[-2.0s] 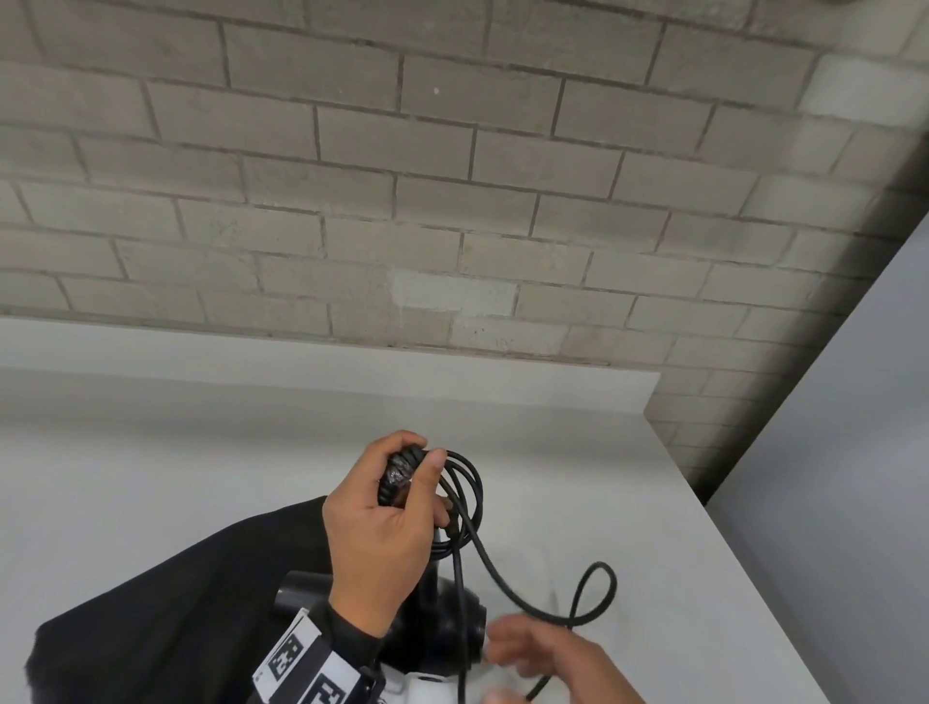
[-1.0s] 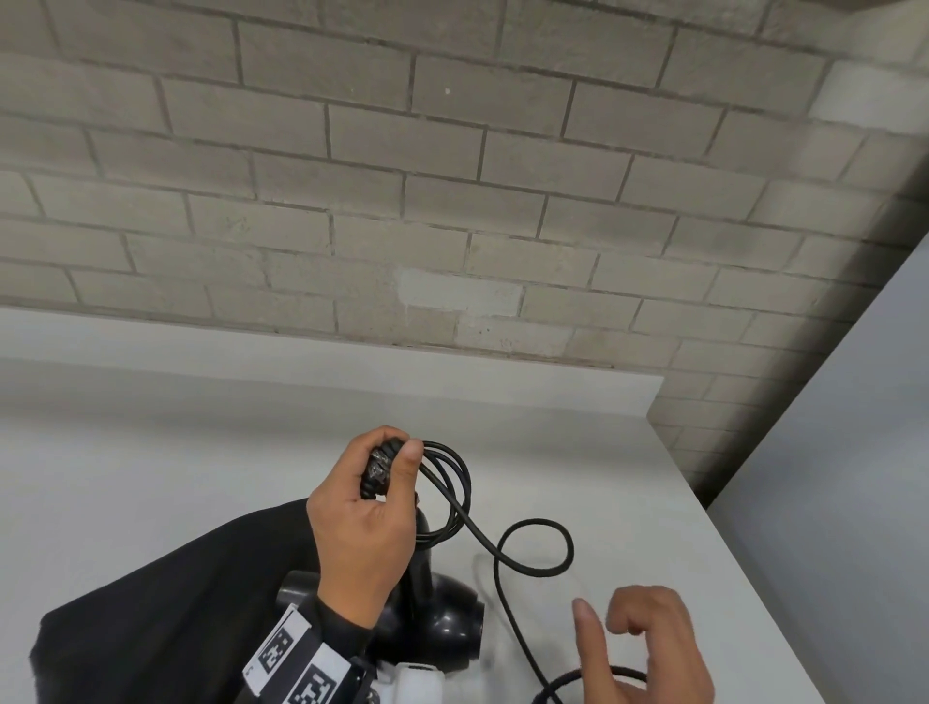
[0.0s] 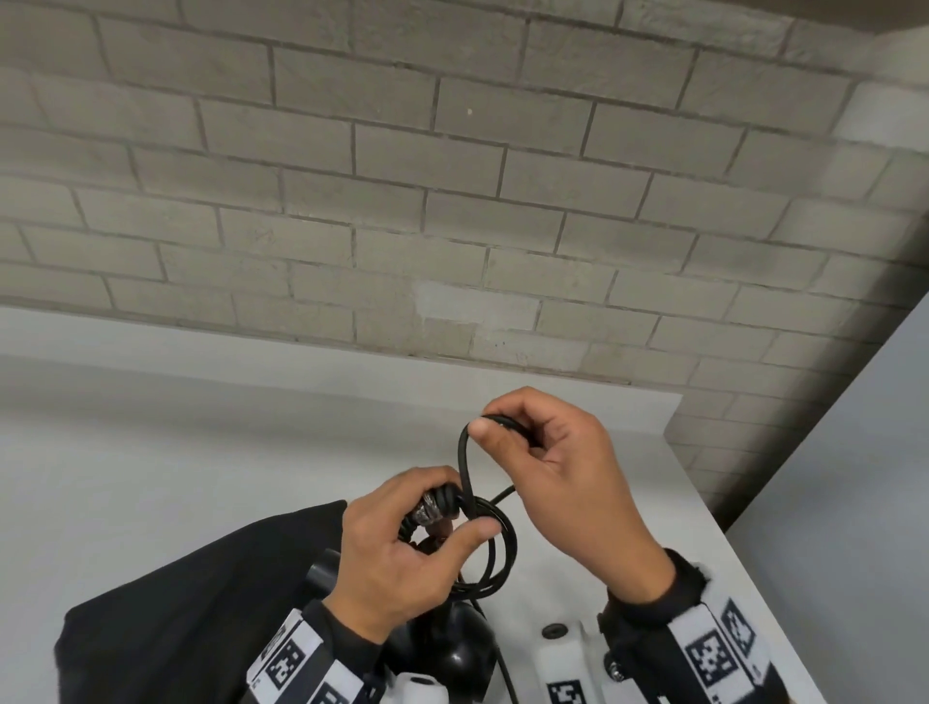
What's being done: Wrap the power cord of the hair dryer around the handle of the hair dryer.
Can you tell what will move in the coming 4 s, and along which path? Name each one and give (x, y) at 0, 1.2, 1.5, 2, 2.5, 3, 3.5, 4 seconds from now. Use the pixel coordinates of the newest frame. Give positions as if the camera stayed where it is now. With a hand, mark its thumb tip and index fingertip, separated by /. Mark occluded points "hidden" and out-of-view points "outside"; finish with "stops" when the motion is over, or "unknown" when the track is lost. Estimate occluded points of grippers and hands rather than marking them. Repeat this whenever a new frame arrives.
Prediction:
black hair dryer with power cord: (440, 621) (439, 616) (442, 616) (433, 608) (440, 615) (434, 609) (437, 606) (432, 592)
left hand: (495, 522)/(464, 485) (458, 478)/(459, 462) (461, 476)/(463, 463) (452, 452)/(454, 463) (462, 460)/(459, 466) (438, 449)/(431, 419) (444, 445)/(441, 438) (439, 437)/(436, 432)
right hand: (471, 426)/(478, 437) (461, 546)/(458, 542) (458, 543)/(461, 529) (451, 533)/(444, 511) (470, 527)/(459, 558) (472, 531)/(468, 530) (519, 595)/(490, 558) (440, 619)/(450, 554)

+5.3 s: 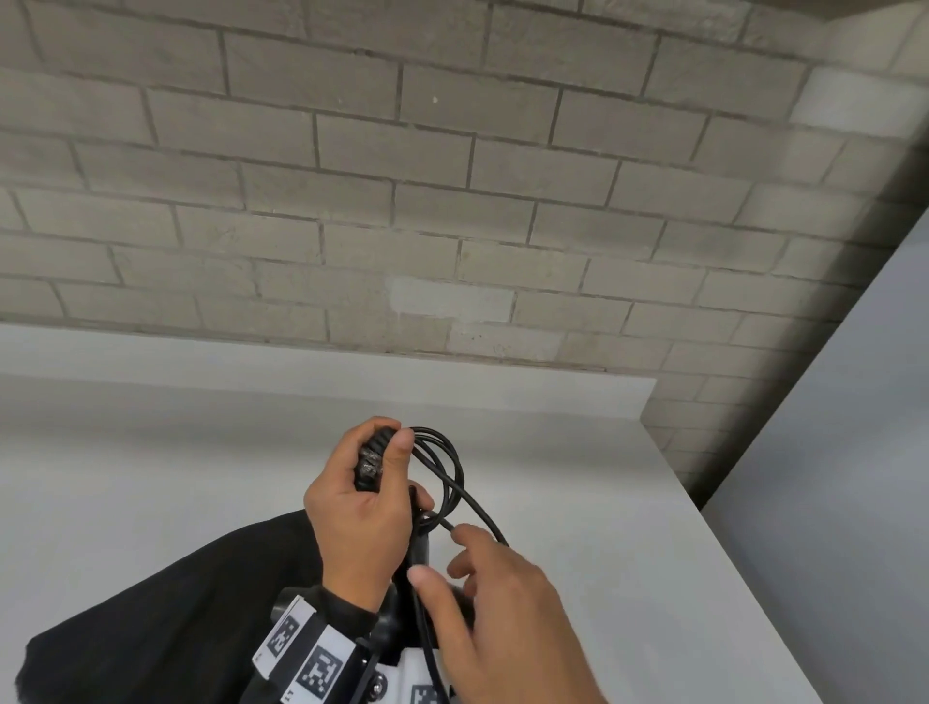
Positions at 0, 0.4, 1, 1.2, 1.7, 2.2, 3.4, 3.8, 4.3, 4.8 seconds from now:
black hair dryer with power cord: (408, 592) (411, 596) (416, 601) (419, 604) (416, 598) (434, 613) (418, 609) (424, 625) (427, 628) (424, 620)
left hand: (405, 436)/(403, 432) (402, 438)/(397, 431) (400, 432)/(395, 426) (411, 437)/(406, 431) (411, 431)/(400, 429) (450, 459)/(439, 444) (420, 449)/(416, 442) (434, 480)/(443, 462) (449, 488)/(448, 474) (446, 468)/(446, 451)
right hand: (410, 571)/(423, 528) (438, 638)/(419, 629) (487, 658)/(468, 662) (448, 570)/(434, 587) (490, 663)/(493, 668) (557, 685)/(523, 657) (467, 538)/(462, 523) (466, 434)/(457, 434) (464, 468)/(457, 469) (445, 537)/(445, 526)

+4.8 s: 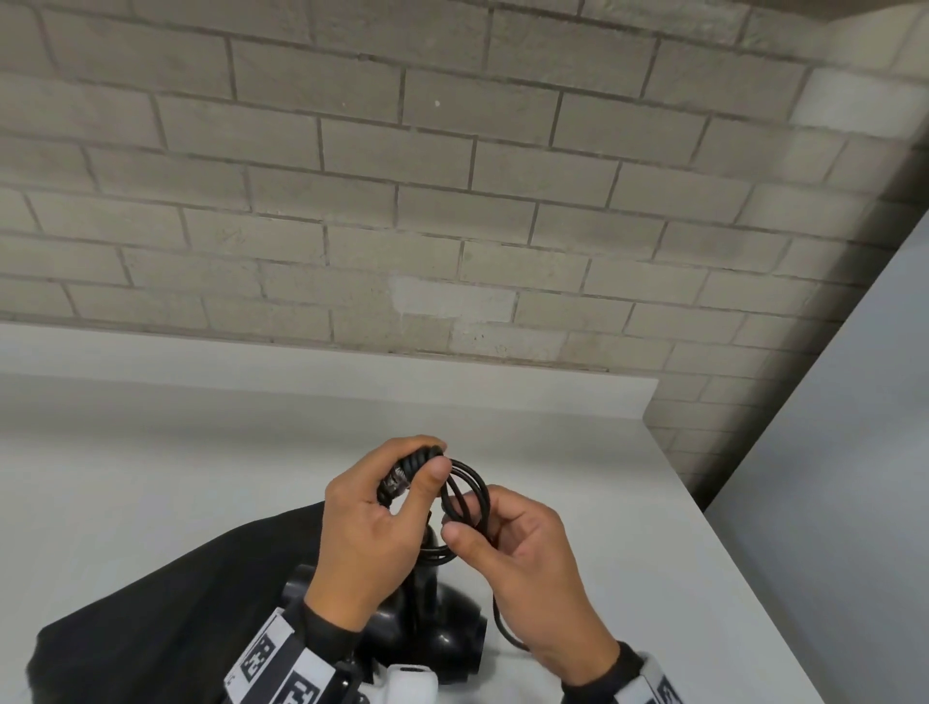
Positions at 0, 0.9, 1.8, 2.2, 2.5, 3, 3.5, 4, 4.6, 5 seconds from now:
black hair dryer with power cord: (422, 610) (427, 603) (432, 600) (431, 593) (425, 596) (419, 587) (415, 592) (415, 588) (415, 601) (415, 588)
left hand: (445, 461)/(446, 446) (440, 443)/(449, 452) (433, 441)/(434, 439) (428, 430)/(430, 428) (422, 435)/(424, 435) (412, 427)/(413, 430) (371, 422)/(384, 423) (388, 420)/(396, 425) (413, 430)/(414, 428) (384, 414)/(383, 418)
right hand: (444, 530)/(444, 520) (450, 509)/(451, 492) (489, 497)/(464, 513) (546, 472)/(505, 486) (435, 595)/(462, 536) (417, 591)/(432, 510) (602, 557)/(561, 560) (637, 562)/(638, 544) (417, 556)/(418, 568) (536, 580)/(520, 582)

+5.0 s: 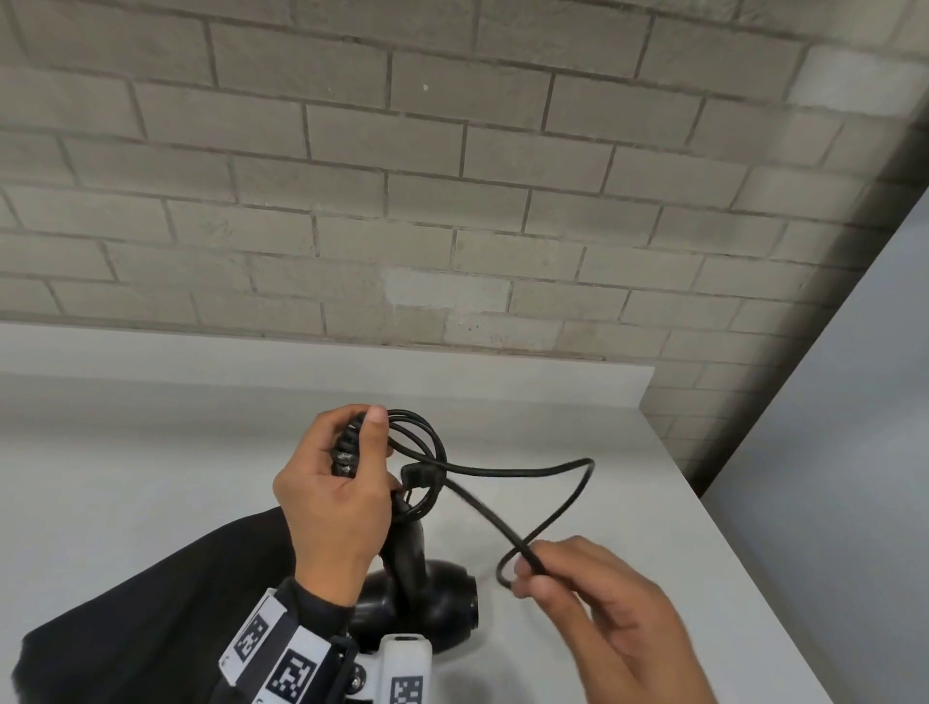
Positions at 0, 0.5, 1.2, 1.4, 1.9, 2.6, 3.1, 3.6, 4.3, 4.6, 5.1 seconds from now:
black hair dryer with power cord: (409, 584) (408, 584) (423, 595) (428, 604) (428, 607) (423, 596) (429, 596) (427, 589) (428, 600) (424, 591) (418, 590)
left hand: (374, 407)/(375, 412) (374, 415)/(376, 417) (419, 436)/(428, 434) (436, 454)/(449, 438) (460, 487)/(451, 474) (434, 452)/(440, 439) (451, 434)/(461, 428) (431, 431)/(439, 430) (421, 444)/(425, 432) (419, 436)/(417, 413) (399, 415)/(401, 414)
right hand: (532, 574)/(515, 575) (579, 593)/(551, 568) (502, 453)/(492, 445) (487, 415)/(478, 415) (455, 440)/(456, 432) (447, 530)/(445, 510) (463, 508)/(455, 496) (442, 503)/(443, 478) (488, 474)/(496, 525) (471, 508)/(467, 516) (522, 557)/(500, 582)

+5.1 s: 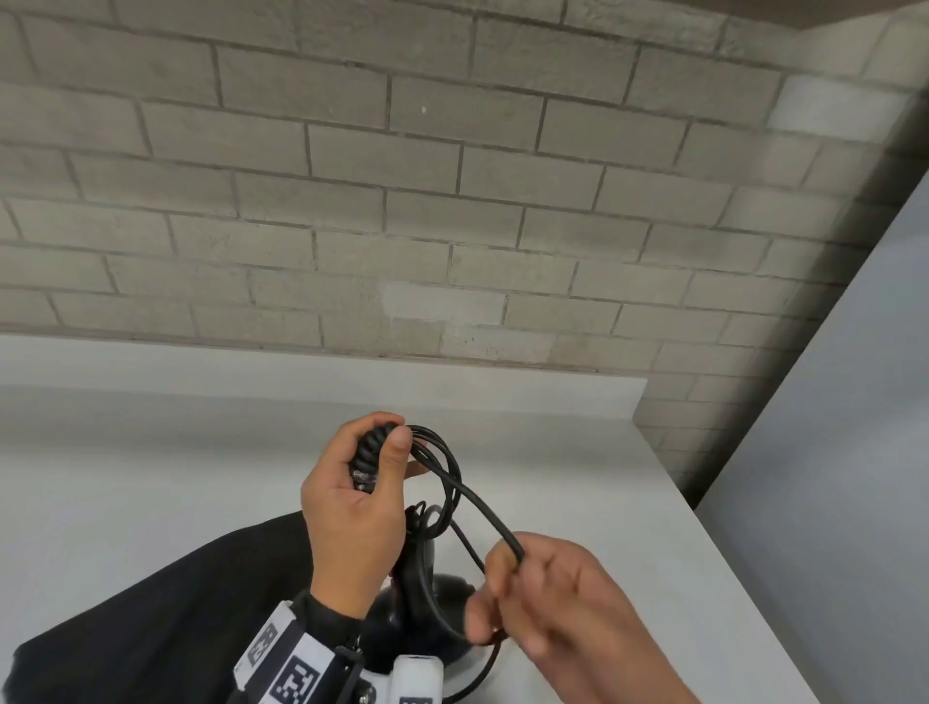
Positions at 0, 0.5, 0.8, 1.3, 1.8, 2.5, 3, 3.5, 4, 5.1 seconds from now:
black hair dryer with power cord: (417, 595) (433, 593) (428, 606) (407, 592) (408, 595) (414, 591) (422, 596) (430, 608) (429, 600) (427, 592)
left hand: (399, 424)/(401, 423) (423, 438)/(422, 435) (426, 443)/(422, 440) (367, 424)/(367, 419) (383, 432)/(374, 422) (395, 432)/(390, 426) (414, 437)/(406, 436) (482, 508)/(451, 458) (436, 481)/(434, 466) (435, 435)/(441, 429)
right hand: (518, 560)/(497, 586) (430, 624)/(433, 546) (457, 568)/(440, 549) (676, 607)/(635, 623) (555, 585)/(553, 580) (587, 594)/(552, 604) (482, 532)/(492, 481) (477, 429)/(472, 431) (448, 464)/(453, 489) (451, 510)/(456, 490)

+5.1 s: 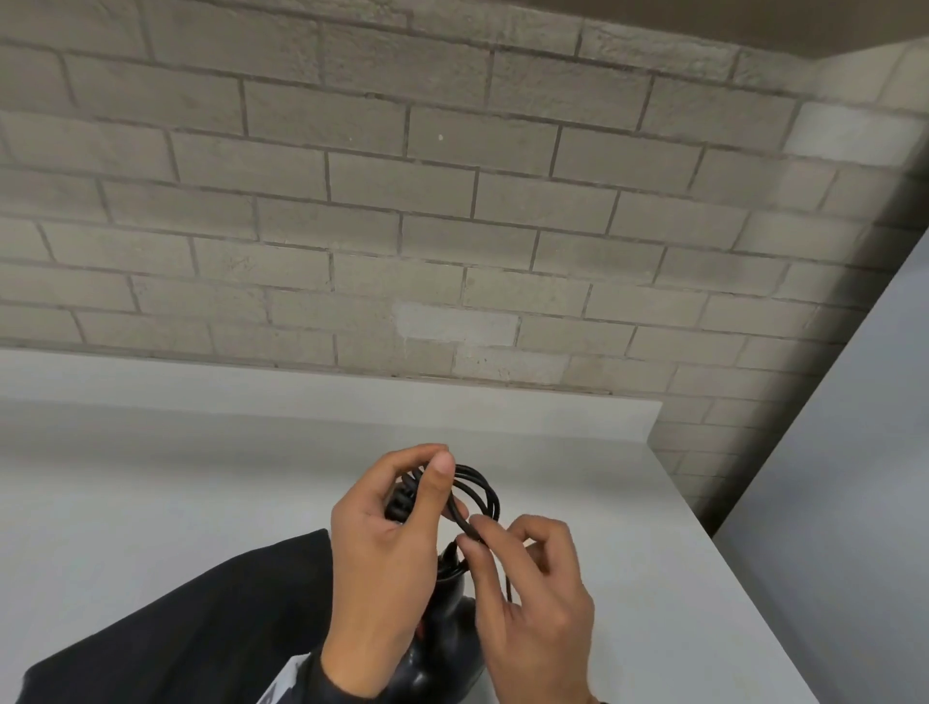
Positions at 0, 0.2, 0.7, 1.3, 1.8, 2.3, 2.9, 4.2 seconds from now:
black hair dryer with power cord: (441, 630) (445, 631) (433, 625) (421, 630) (423, 631) (420, 622) (431, 632) (438, 634)
left hand: (451, 466)/(456, 459) (444, 462)/(452, 464) (434, 455)/(441, 462) (416, 461)/(419, 462) (430, 457)/(431, 466) (401, 448)/(405, 451) (429, 457)/(428, 460) (440, 466)/(435, 472)
right hand: (466, 542)/(470, 521) (476, 536)/(464, 543) (507, 502)/(501, 551) (545, 487)/(503, 542) (441, 583)/(434, 556) (642, 527)/(572, 504) (437, 625)/(446, 614) (498, 524)/(491, 500)

